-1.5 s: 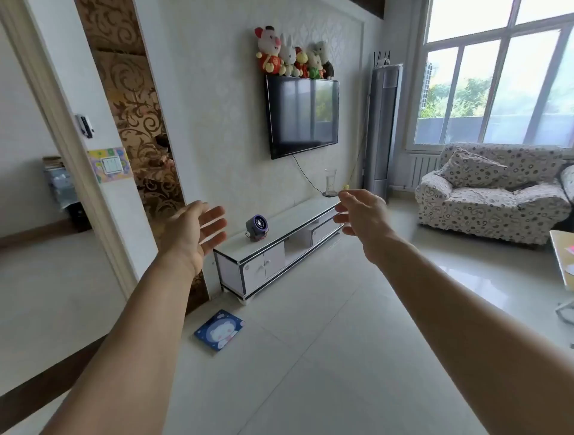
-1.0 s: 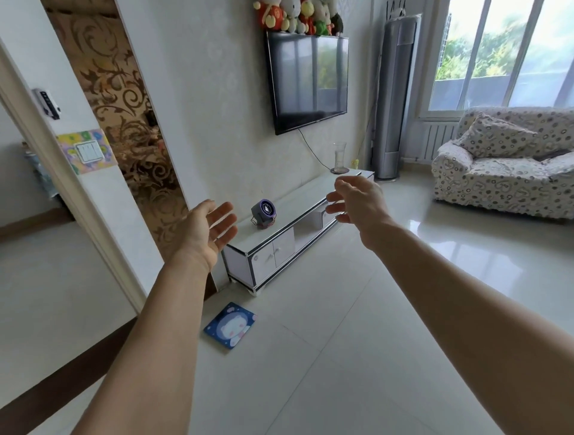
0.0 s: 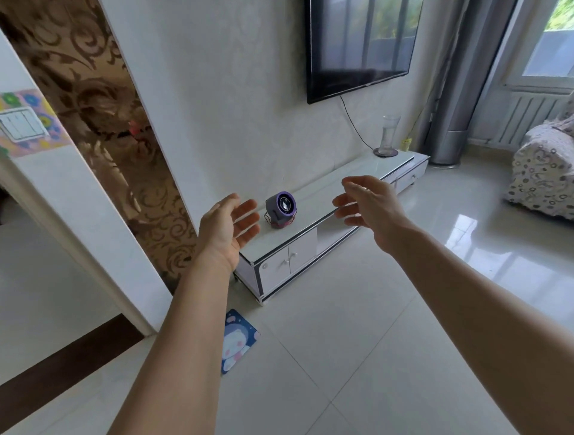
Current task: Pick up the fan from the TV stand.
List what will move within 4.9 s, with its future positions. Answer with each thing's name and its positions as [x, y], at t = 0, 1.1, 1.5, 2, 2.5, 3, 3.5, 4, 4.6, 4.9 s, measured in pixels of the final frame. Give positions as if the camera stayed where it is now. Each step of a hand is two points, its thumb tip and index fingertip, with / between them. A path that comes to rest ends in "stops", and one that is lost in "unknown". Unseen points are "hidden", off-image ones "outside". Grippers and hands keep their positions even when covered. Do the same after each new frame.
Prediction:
gray desk fan with purple rim: [282, 208] [282, 208] [282, 208] [282, 208] [282, 208] [281, 210] [271, 205] [271, 197] [273, 165] [271, 147]
red power cord with white adapter: hidden hidden [294, 193] [294, 193] [294, 193] [292, 195] [290, 196] [291, 191] [287, 180] [287, 164]
left hand: [238, 197]/[242, 194] [279, 161]/[279, 162] [280, 173]/[282, 174] [288, 200]/[284, 201] [284, 221]/[270, 223] [278, 222]/[277, 221] [273, 215]/[269, 216] [276, 213]/[271, 210] [277, 180]/[271, 179] [276, 163]/[269, 164]
right hand: [348, 185]/[340, 183] [324, 145]/[320, 147] [316, 155]/[312, 157] [312, 182]/[307, 182] [300, 208]/[298, 200] [294, 212]/[288, 210] [286, 207]/[281, 208] [289, 203]/[282, 201] [291, 174]/[286, 174] [291, 158]/[285, 158]

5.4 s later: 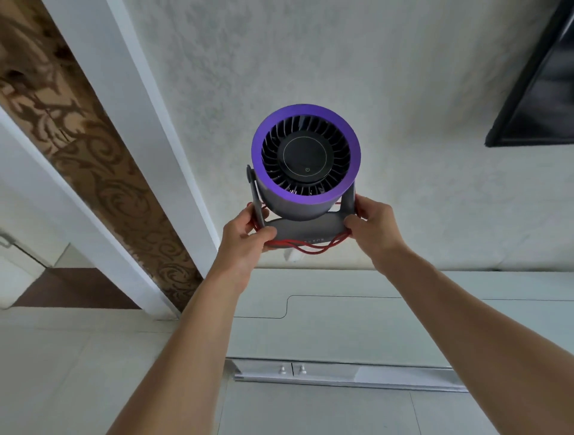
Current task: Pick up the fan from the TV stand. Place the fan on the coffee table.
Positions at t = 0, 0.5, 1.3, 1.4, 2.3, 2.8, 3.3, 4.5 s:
gray desk fan with purple rim: [305, 169] [205, 139] hidden hidden hidden hidden hidden hidden
red power cord with white adapter: [294, 252] [270, 273] hidden hidden hidden hidden hidden hidden
left hand: [272, 231]/[274, 214] [180, 245]/[171, 218] unknown
right hand: [352, 222]/[343, 218] [293, 208]/[281, 203] unknown

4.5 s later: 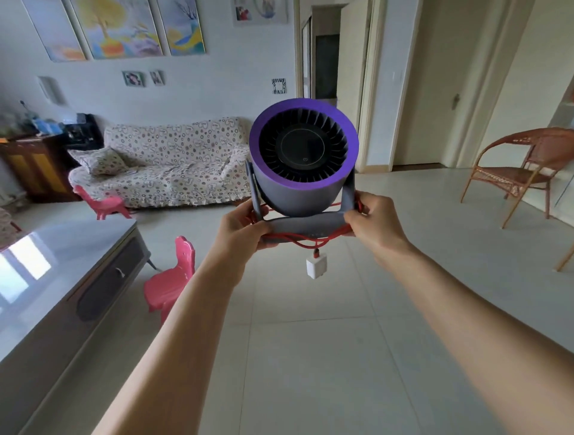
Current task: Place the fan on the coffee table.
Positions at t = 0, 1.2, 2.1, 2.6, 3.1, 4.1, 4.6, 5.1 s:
gray desk fan with purple rim: [302, 163] [273, 112] [266, 101] [273, 99] [274, 99] [275, 102] [276, 108] [279, 118]
red power cord with white adapter: [317, 265] [278, 150] [268, 124] [277, 121] [278, 118] [277, 115] [280, 118] [281, 126]
left hand: [268, 231]/[273, 211] [262, 137]/[263, 132] [258, 117]/[259, 113] [267, 113]/[268, 109] [269, 112]/[269, 109] [271, 111]/[271, 108] [273, 117]/[273, 116] [275, 126]/[276, 124]
right hand: [345, 207]/[343, 213] [289, 129]/[289, 129] [278, 113]/[277, 113] [283, 108]/[282, 108] [283, 107]/[282, 108] [282, 108]/[281, 108] [283, 112]/[282, 112] [285, 121]/[285, 121]

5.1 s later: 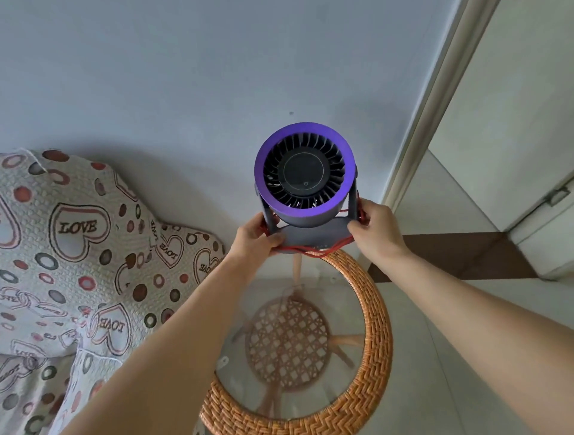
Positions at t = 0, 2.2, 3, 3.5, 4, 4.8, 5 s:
gray desk fan with purple rim: [305, 181] [281, 322] [280, 322] [279, 328] [278, 335] [274, 318] [275, 315]
red power cord with white adapter: [323, 252] [316, 265] [314, 267] [313, 279] [313, 283] [315, 277] [314, 274]
left hand: [280, 242]/[283, 223] [260, 341]/[261, 333] [296, 395]/[287, 359] [280, 413]/[277, 377] [272, 417]/[250, 373] [267, 394]/[263, 356] [265, 394]/[253, 349]
right hand: [352, 219]/[345, 215] [300, 352]/[309, 329] [302, 366]/[312, 350] [282, 391]/[300, 366] [284, 387]/[301, 371] [282, 364]/[296, 350] [279, 365]/[295, 353]

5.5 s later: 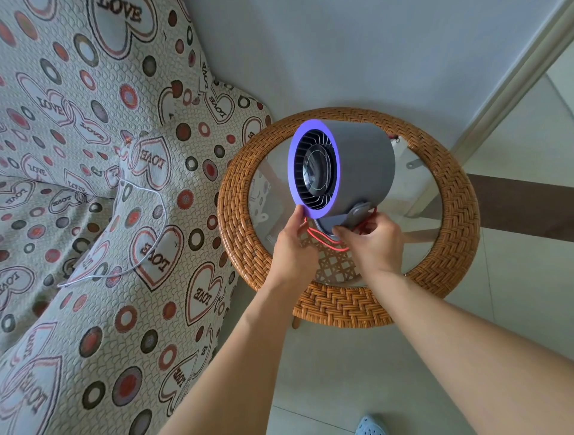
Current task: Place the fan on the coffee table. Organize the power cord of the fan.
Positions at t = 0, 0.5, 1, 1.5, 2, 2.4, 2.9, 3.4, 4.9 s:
red power cord with white adapter: [398, 146] [406, 160] [407, 160] [407, 160] [406, 161] [406, 161] [397, 167] [425, 190] [440, 167]
left hand: [305, 255]/[311, 203] [307, 252]/[311, 203] [312, 258]/[318, 205] [329, 257]/[332, 203] [349, 273]/[335, 238] [393, 260]/[377, 240] [408, 229]/[376, 215] [417, 216]/[379, 210] [439, 176]/[406, 167]
right hand: [333, 226]/[354, 220] [335, 225]/[356, 215] [334, 227]/[355, 216] [338, 230]/[355, 215] [386, 234]/[380, 221] [412, 210]/[403, 197] [407, 176]/[387, 149] [440, 192]/[410, 182] [425, 170]/[427, 157]

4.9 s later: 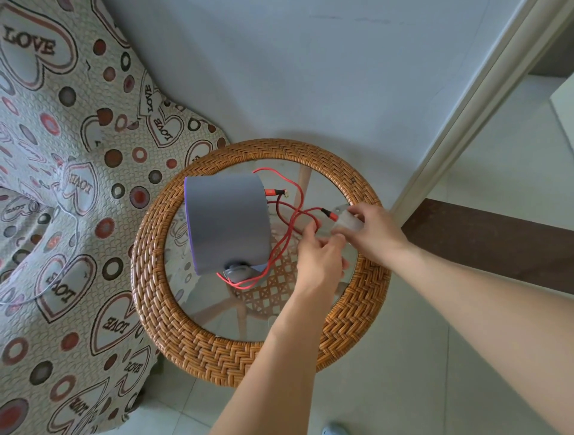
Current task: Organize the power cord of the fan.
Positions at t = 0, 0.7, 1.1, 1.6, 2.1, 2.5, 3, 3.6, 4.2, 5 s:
red power cord with white adapter: [348, 223] [321, 206] [323, 210] [323, 221] [316, 225] [308, 221] [302, 218] [303, 215] [324, 253] [312, 304]
left hand: [337, 236]/[316, 219] [322, 226]/[331, 234] [309, 227]/[315, 234] [318, 231]/[318, 233] [314, 232]/[316, 231] [305, 228]/[311, 229] [296, 234]/[303, 237] [291, 237]/[304, 237] [300, 258]/[311, 268] [215, 315]/[222, 309]
right hand: [329, 226]/[343, 208] [303, 212]/[315, 195] [306, 222]/[310, 201] [314, 240]/[298, 213] [301, 221]/[307, 219] [306, 212]/[312, 212] [319, 222]/[316, 216] [324, 214]/[308, 200] [337, 199]/[325, 232] [305, 307]/[299, 292]

